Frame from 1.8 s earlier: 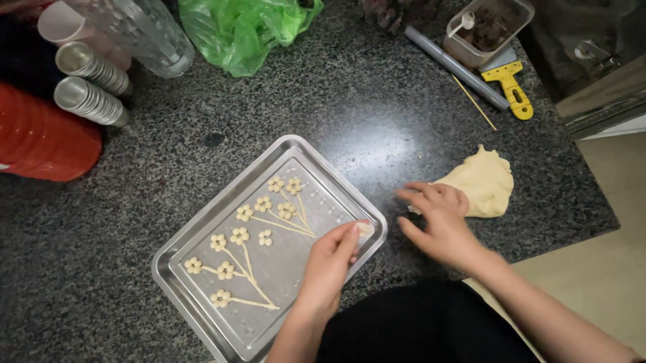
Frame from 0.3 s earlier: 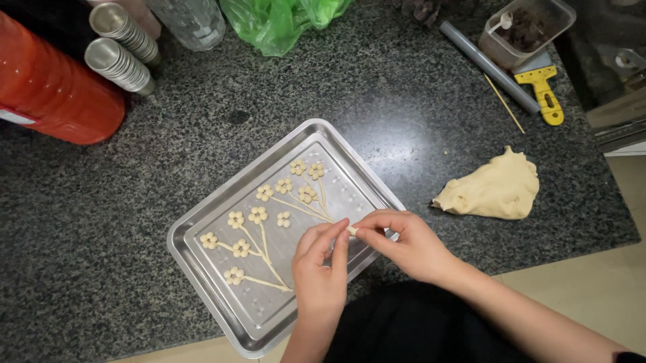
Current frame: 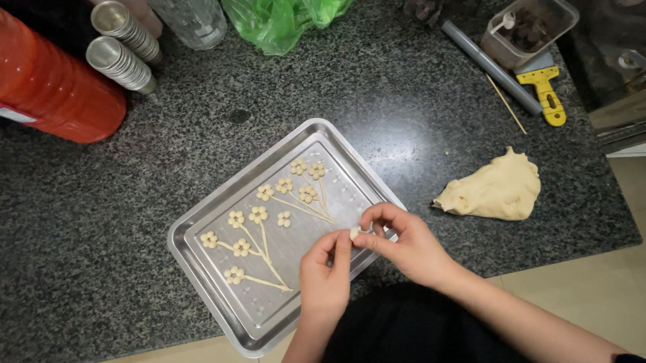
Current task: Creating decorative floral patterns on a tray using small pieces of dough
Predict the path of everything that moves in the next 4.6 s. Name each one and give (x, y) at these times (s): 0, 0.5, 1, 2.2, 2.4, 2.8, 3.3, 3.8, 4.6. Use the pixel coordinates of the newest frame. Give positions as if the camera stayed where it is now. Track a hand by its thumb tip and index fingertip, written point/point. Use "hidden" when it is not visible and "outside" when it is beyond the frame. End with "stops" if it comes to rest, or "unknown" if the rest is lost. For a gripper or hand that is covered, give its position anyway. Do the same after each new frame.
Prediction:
small dough petal: (354, 234) (347, 230) (346, 233) (339, 241) (345, 238) (348, 244) (349, 225) (318, 249) hidden
left hand: (347, 235)/(357, 236) (350, 235)/(346, 218) (345, 238)/(347, 221) (343, 246)/(356, 241) (344, 246)/(360, 249) (346, 249)/(360, 250) (326, 251)/(332, 251) (301, 258)/(307, 246) (285, 225)/(286, 217)
right hand: (357, 239)/(362, 229) (359, 232)/(348, 227) (356, 234)/(348, 234) (342, 244)/(329, 237) (350, 238)/(335, 235) (348, 254)/(337, 245) (351, 227)/(351, 230) (324, 253)/(317, 245) (294, 227)/(296, 224)

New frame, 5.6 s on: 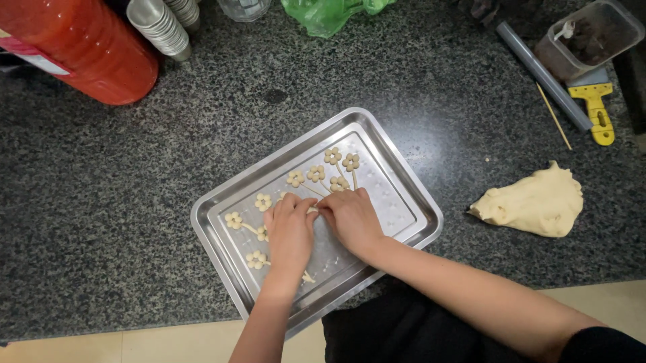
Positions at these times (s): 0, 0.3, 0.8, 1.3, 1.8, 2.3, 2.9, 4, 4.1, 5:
metal baking tray: (316, 220) (316, 220) (316, 220) (316, 220) (284, 227) (269, 209) (283, 186) (273, 155) stops
small dough petal: (313, 210) (278, 144) stops
left hand: (318, 215)/(315, 204) (311, 219)/(308, 204) (378, 288)/(379, 283) (391, 302)/(395, 284) (362, 253)/(360, 248) (351, 225)/(336, 211) (353, 231)/(339, 211) (321, 212)/(315, 203) stops
right hand: (323, 214)/(322, 209) (341, 212)/(338, 211) (383, 304)/(375, 289) (476, 323)/(464, 343) (518, 281)/(524, 281) (609, 186)/(591, 187) (558, 129)/(555, 133) (399, 132)/(422, 100) (397, 122)/(417, 90) (403, 158)/(408, 126)

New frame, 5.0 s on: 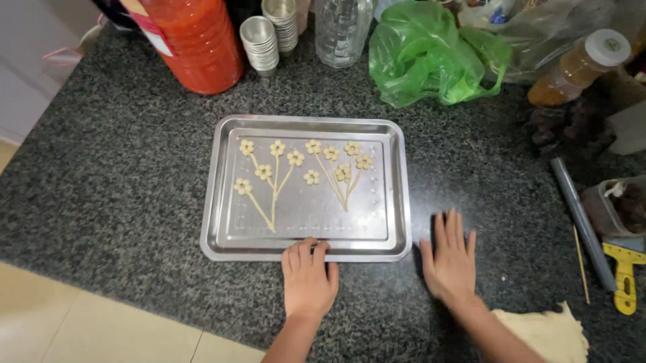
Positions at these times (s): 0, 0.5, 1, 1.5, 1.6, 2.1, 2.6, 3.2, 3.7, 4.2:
thin dough strand: hidden hidden hidden hidden hidden hidden hidden (445, 296) (446, 296) (369, 267)
left hand: (331, 262)/(327, 247) (329, 260)/(327, 247) (330, 260)/(327, 251) (330, 268)/(326, 253) (331, 268)/(328, 254) (331, 266)/(328, 255) (333, 266)/(327, 253) (368, 304)/(359, 280) (429, 293)/(423, 294) (344, 257)/(345, 253)
right hand: (424, 242)/(439, 214) (426, 245)/(442, 220) (422, 259)/(440, 235) (431, 229)/(452, 207) (425, 256)/(446, 232) (428, 232)/(449, 208) (430, 220)/(454, 199) (486, 306)/(486, 293) (462, 301)/(466, 300) (388, 276)/(388, 272)

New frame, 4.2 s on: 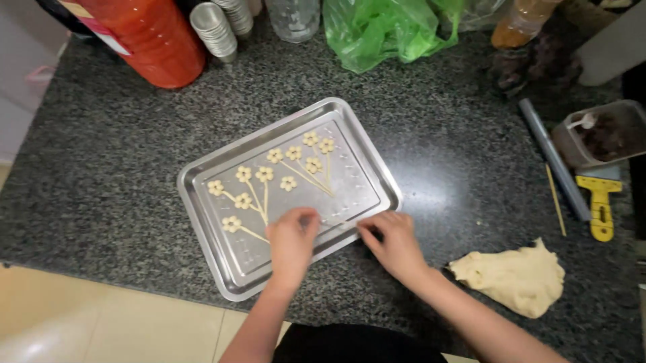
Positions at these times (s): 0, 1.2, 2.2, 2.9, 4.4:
thin dough strand: (340, 224) (312, 195) (315, 192) (314, 193) (314, 203)
left hand: (315, 219)/(316, 215) (292, 190)/(288, 187) (314, 213)/(318, 192) (324, 215)/(327, 197) (347, 274)/(347, 261)
right hand: (359, 231)/(359, 227) (331, 207)/(330, 205) (331, 195)/(334, 191) (346, 209)/(337, 201) (472, 290)/(469, 258)

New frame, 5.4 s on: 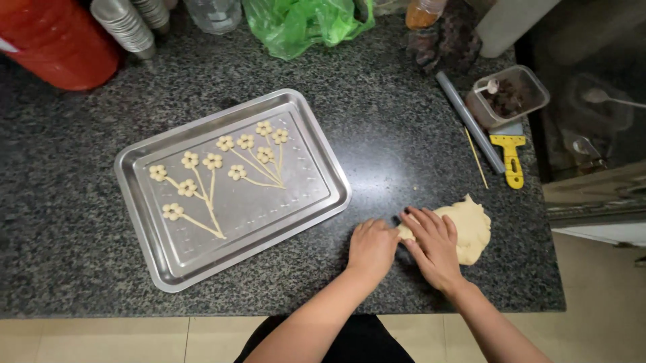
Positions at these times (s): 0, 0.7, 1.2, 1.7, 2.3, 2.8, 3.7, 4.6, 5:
short folded dough strand: hidden (385, 273) hidden hidden hidden hidden (296, 223) (284, 234) (283, 233)
left hand: (402, 238)/(396, 238) (385, 273)/(388, 280) (346, 279)/(365, 258) (315, 237)/(333, 194) (280, 321)/(287, 243) (283, 322)/(275, 265) (289, 215)/(296, 205) (273, 230)/(285, 224) (265, 230)/(267, 216)
right hand: (406, 242)/(401, 215) (398, 233)/(398, 225) (364, 214)/(363, 185) (350, 244)/(335, 203) (314, 193)/(305, 175) (281, 201)/(278, 178) (310, 135)/(278, 135) (294, 238)/(293, 237) (297, 243)/(287, 233)

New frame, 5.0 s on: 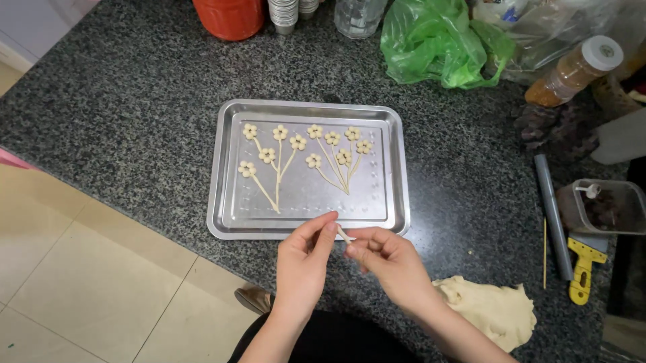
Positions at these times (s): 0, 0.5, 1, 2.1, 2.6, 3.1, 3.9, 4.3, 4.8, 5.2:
short folded dough strand: (343, 235) (340, 220) (342, 195) stops
left hand: (333, 225)/(337, 214) (334, 211)/(334, 206) (335, 186)/(336, 183) (330, 186)/(327, 186) (329, 185)/(324, 187) (339, 203)/(341, 190) (338, 207)/(345, 195) (349, 228)/(354, 205) (425, 303)/(436, 275) (431, 289)/(428, 289)
right hand: (350, 251)/(344, 237) (346, 223)/(347, 218) (350, 202)/(352, 203) (348, 194)/(353, 197) (347, 193)/(353, 199) (346, 192)/(355, 198) (359, 206)/(351, 205) (421, 248)/(415, 240) (438, 303)/(452, 274) (435, 302)/(451, 269)

